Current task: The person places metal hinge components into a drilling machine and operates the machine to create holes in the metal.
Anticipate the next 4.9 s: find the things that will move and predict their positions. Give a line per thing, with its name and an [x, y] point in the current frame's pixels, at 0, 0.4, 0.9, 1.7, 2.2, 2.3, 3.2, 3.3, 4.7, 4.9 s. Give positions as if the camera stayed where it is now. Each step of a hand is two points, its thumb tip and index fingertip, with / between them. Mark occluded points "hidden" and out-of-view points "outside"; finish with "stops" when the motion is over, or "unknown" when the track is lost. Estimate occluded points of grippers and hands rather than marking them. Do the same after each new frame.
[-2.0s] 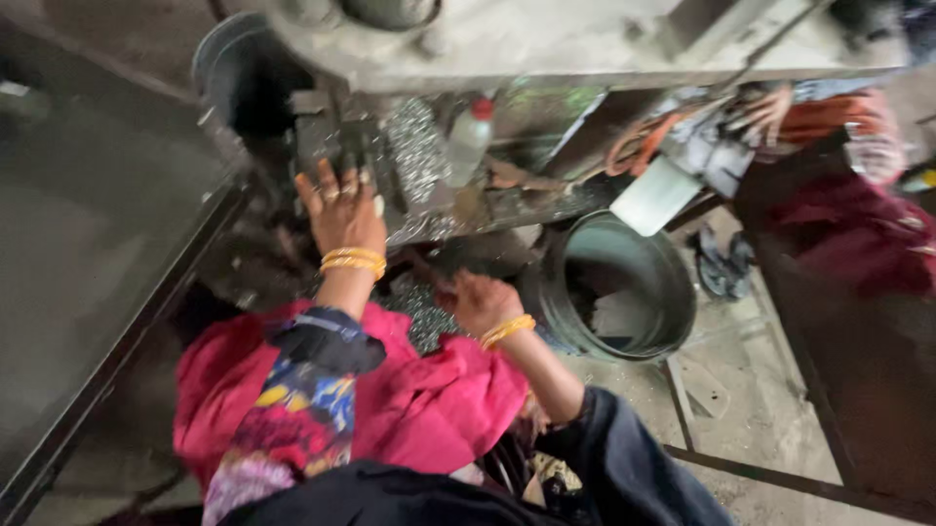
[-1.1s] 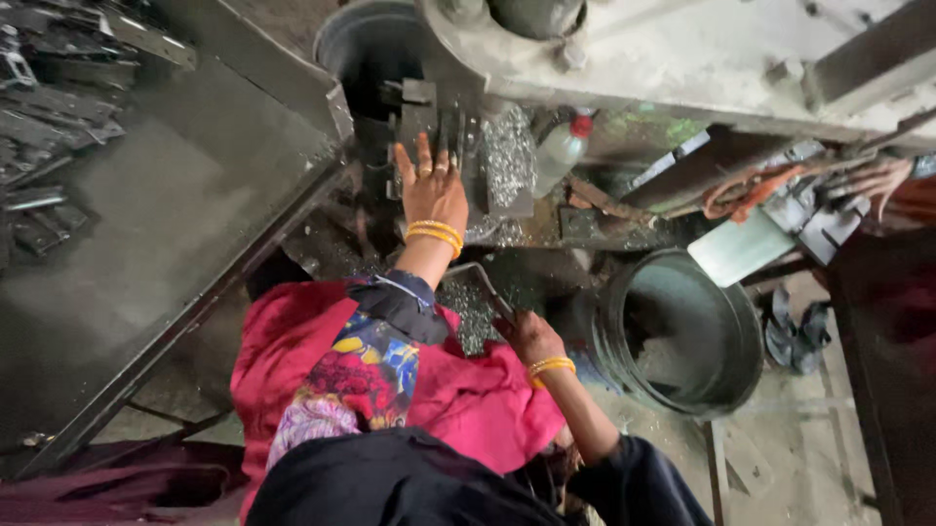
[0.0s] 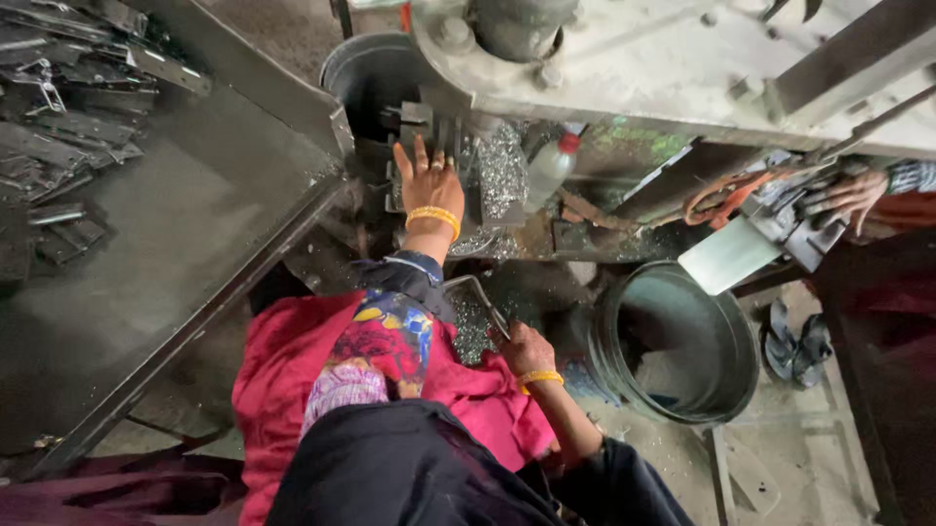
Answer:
bent metal lever handle: [490, 308] [504, 276] [495, 281] [489, 288] [488, 294] [490, 306] [490, 292] [489, 303] [471, 256] [482, 259]
metal hinge: [446, 137] [456, 224] [465, 197] [449, 181] [446, 177] [445, 173] [448, 158] [452, 155] hidden hidden
left hand: [450, 177]/[447, 154] [459, 249]/[461, 233] [470, 211]/[462, 198] [463, 211]/[452, 177] [461, 207]/[446, 176] [458, 200]/[445, 175] [455, 193]/[449, 172] [455, 190]/[453, 166] [219, 293]/[183, 274] [231, 277]/[195, 267]
right hand: [490, 330]/[510, 332] [516, 287]/[529, 284] [512, 302]/[522, 294] [505, 312]/[513, 306] [502, 320]/[514, 313] [504, 335]/[516, 328] [507, 323]/[521, 321] [507, 331]/[518, 323] [490, 249]/[502, 250] [507, 256]/[510, 256]

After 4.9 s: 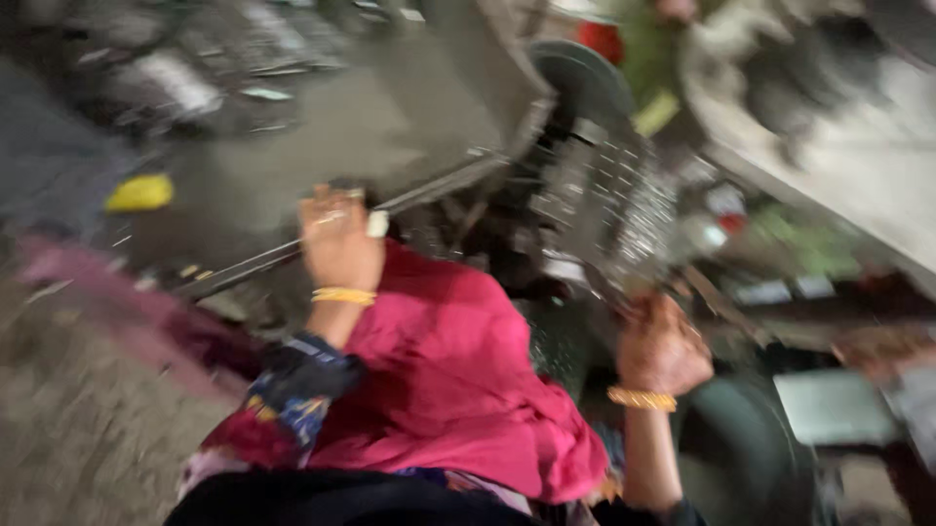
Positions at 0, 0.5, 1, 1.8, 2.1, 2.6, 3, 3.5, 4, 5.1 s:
bent metal lever handle: [611, 297] [611, 297] [612, 300] [720, 387] [720, 387] [720, 387] [720, 387] [624, 324] [611, 324] [580, 334]
metal hinge: hidden hidden hidden [412, 179] [406, 191] [435, 196] [402, 193] [523, 209] [582, 262] [590, 222]
left hand: [374, 215]/[349, 193] [255, 134]/[219, 76] [227, 147]/[216, 98] [384, 200]/[380, 184] [379, 210]/[373, 188] [401, 211]/[400, 196] [371, 209]/[376, 190] [504, 206]/[509, 186] [579, 293]/[573, 276] [579, 259]/[575, 250]
right hand: [639, 305]/[641, 306] [636, 315]/[643, 316] [643, 308]/[650, 324] outside/[791, 451] outside/[788, 511] outside/[726, 496] [610, 490]/[614, 453] [630, 347]/[652, 336] [616, 342]/[630, 328] [582, 370]/[605, 358]

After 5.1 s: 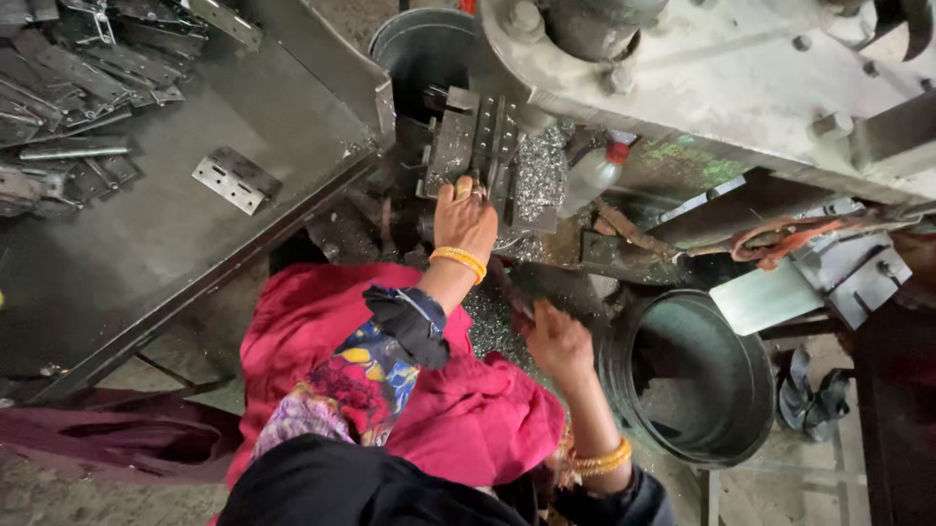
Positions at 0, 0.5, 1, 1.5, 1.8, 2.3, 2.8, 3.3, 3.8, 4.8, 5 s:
bent metal lever handle: [507, 289] [508, 296] [515, 286] [509, 291] [510, 293] [512, 303] [530, 271] [518, 277] [519, 278] [511, 285] [509, 280]
metal hinge: [483, 175] [484, 173] [483, 169] [486, 154] [488, 143] [486, 135] [481, 206] [467, 191] [471, 197] stops
left hand: [482, 215]/[478, 208] [484, 213]/[478, 207] [481, 195]/[479, 177] [483, 177]/[480, 164] [482, 173]/[481, 154] [482, 165]/[483, 141] [491, 222]/[490, 202] [477, 223]/[465, 191] [473, 230]/[464, 196] [459, 240]/[461, 201] [459, 244]/[456, 205]
right hand: [522, 324]/[542, 305] [519, 325]/[538, 329] [517, 317]/[541, 312] [525, 319]/[536, 313] [513, 317]/[531, 320] [509, 331]/[523, 333] [524, 292]/[550, 286] [506, 304]/[533, 301] [503, 306]/[531, 297] [491, 315]/[525, 299] [494, 310]/[525, 294]

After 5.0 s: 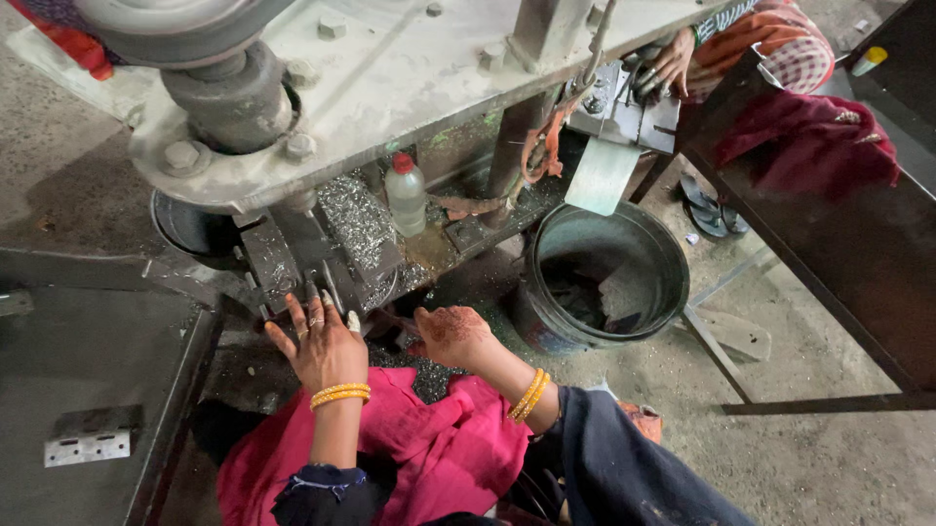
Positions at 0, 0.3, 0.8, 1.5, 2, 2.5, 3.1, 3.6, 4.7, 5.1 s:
left hand: [345, 324]/[320, 296] [353, 327]/[328, 301] [353, 319]/[323, 295] [353, 309]/[323, 290] stops
right hand: [409, 354]/[428, 321] [414, 355]/[433, 328] [412, 353]/[430, 325] [420, 361]/[429, 320] [413, 319]/[429, 307] [412, 319]/[426, 310] [421, 321]/[426, 307] stops

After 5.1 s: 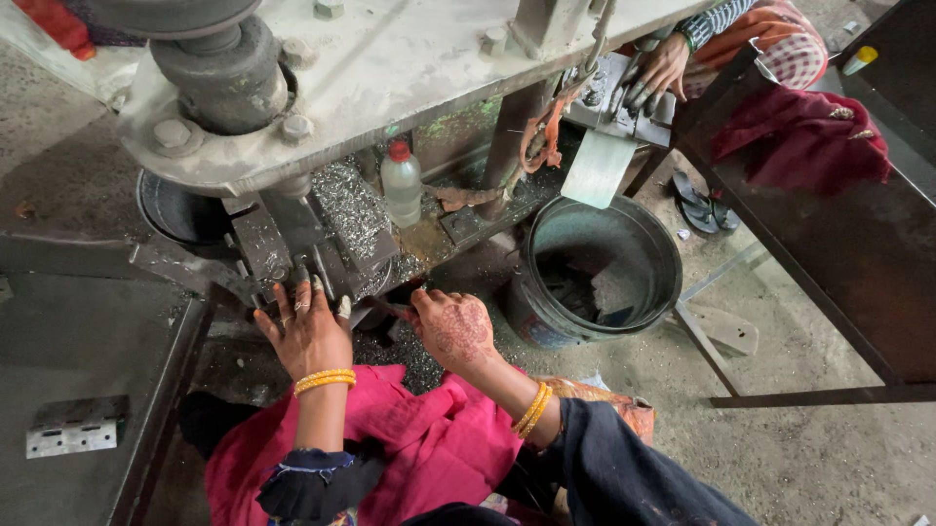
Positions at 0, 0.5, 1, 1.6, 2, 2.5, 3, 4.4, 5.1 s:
bent metal lever handle: [393, 308] [395, 309] [394, 305] [393, 310] [405, 313] [405, 312] [413, 322] [391, 305] [393, 308]
metal hinge: [313, 270] [313, 271] [313, 266] [309, 260] [308, 250] [309, 245] [308, 250] stops
left hand: [345, 300]/[313, 282] [346, 300]/[314, 281] [345, 299]/[317, 285] [330, 288]/[307, 271] [327, 278]/[310, 260] [337, 273]/[311, 255] [330, 281]/[309, 262] [334, 282]/[308, 268] [336, 285]/[309, 272]
right hand: [416, 319]/[421, 305] [417, 321]/[423, 307] [416, 323]/[420, 302] [411, 334]/[419, 301] [422, 335]/[432, 298] [426, 330]/[435, 311] [430, 347]/[447, 332] [419, 314]/[423, 304] [415, 324]/[427, 308]

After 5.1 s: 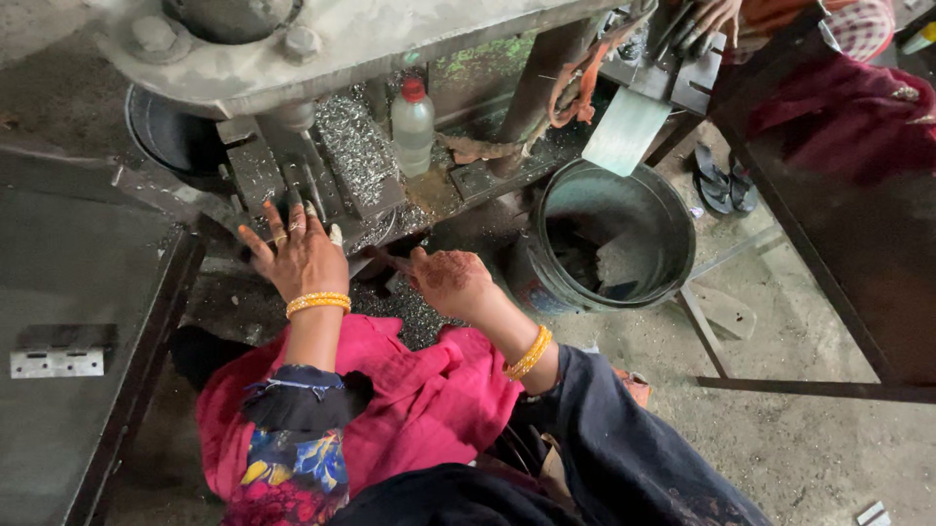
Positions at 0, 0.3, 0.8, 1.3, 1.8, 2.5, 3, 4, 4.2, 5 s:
bent metal lever handle: [392, 260] [389, 263] [401, 265] [413, 278] [414, 281] [393, 266] [418, 288] [414, 253] [401, 252] [396, 257]
metal hinge: [307, 196] [297, 181] [307, 178] [299, 167] [301, 171] [297, 177] [292, 164] [249, 193] hidden hidden
metal hinge: [61, 354] [61, 354] [61, 354] [61, 354] [61, 354] [61, 354] [61, 354] [61, 354] [6, 346] outside
left hand: [333, 231]/[305, 215] [325, 213]/[297, 204] [324, 207]/[307, 190] [328, 208]/[304, 190] [317, 209]/[302, 194] [313, 208]/[297, 192] [307, 201]/[293, 178] [270, 231]/[255, 196] [120, 300]/[48, 297] [62, 355]/[61, 332]
right hand: [414, 279]/[427, 263] [406, 282]/[419, 263] [418, 283]/[428, 262] [432, 303]/[443, 292] [430, 299]/[446, 290] [401, 288]/[423, 264] [432, 311]/[447, 297] [448, 267]/[458, 250] [421, 235]/[439, 224] [417, 243]/[432, 231]

